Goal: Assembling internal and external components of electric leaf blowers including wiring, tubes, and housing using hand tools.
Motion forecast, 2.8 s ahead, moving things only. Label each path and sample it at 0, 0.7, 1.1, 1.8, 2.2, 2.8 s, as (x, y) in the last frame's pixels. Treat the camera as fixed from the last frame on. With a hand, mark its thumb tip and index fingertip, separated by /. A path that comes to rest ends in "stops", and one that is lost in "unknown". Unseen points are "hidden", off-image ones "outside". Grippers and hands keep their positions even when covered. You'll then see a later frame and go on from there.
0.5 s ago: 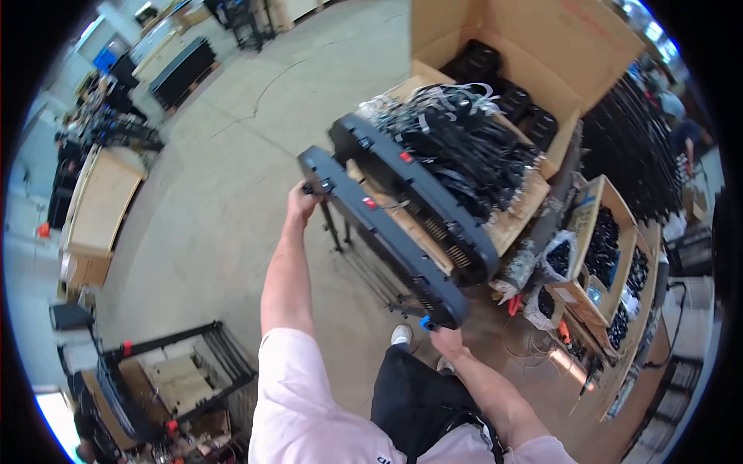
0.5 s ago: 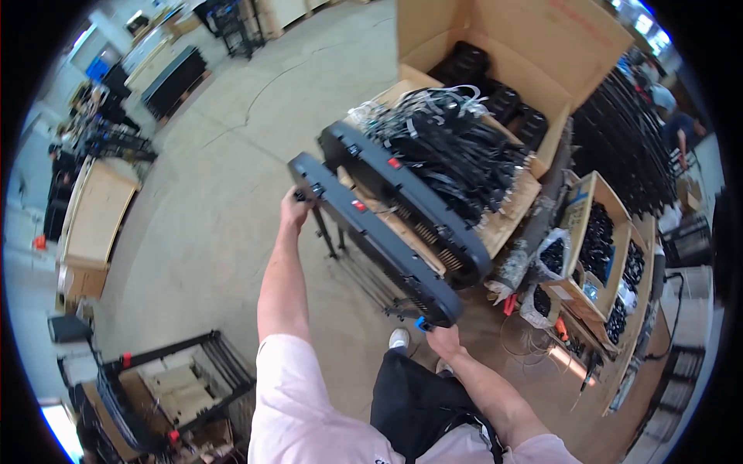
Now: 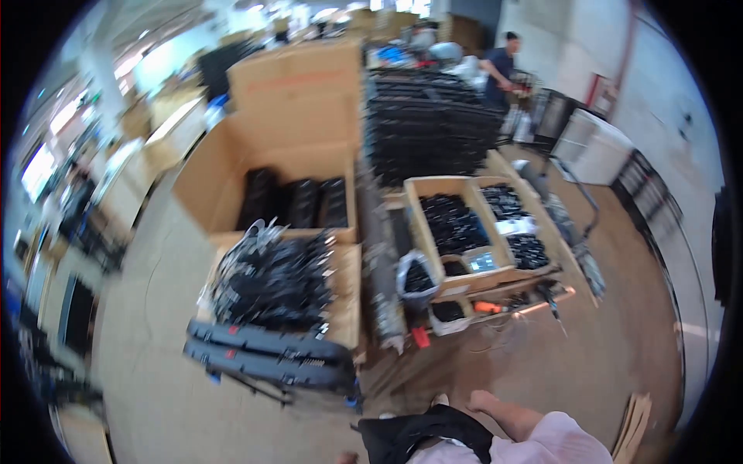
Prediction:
black U-shaped handle frame with blue clips: (578, 190) (578, 190) (578, 190) (569, 179) (590, 160) (563, 186)
left hand: (342, 438)/(345, 437) (348, 395)/(349, 388) (392, 366)/(388, 357) (422, 321)/(417, 321) (505, 250)/(502, 248) (553, 218)/(560, 222)
right hand: (467, 406)/(472, 405) (478, 347)/(476, 345) (568, 232)/(566, 231) (581, 202)/(583, 210) (604, 185)/(608, 195) (577, 247)/(579, 241)

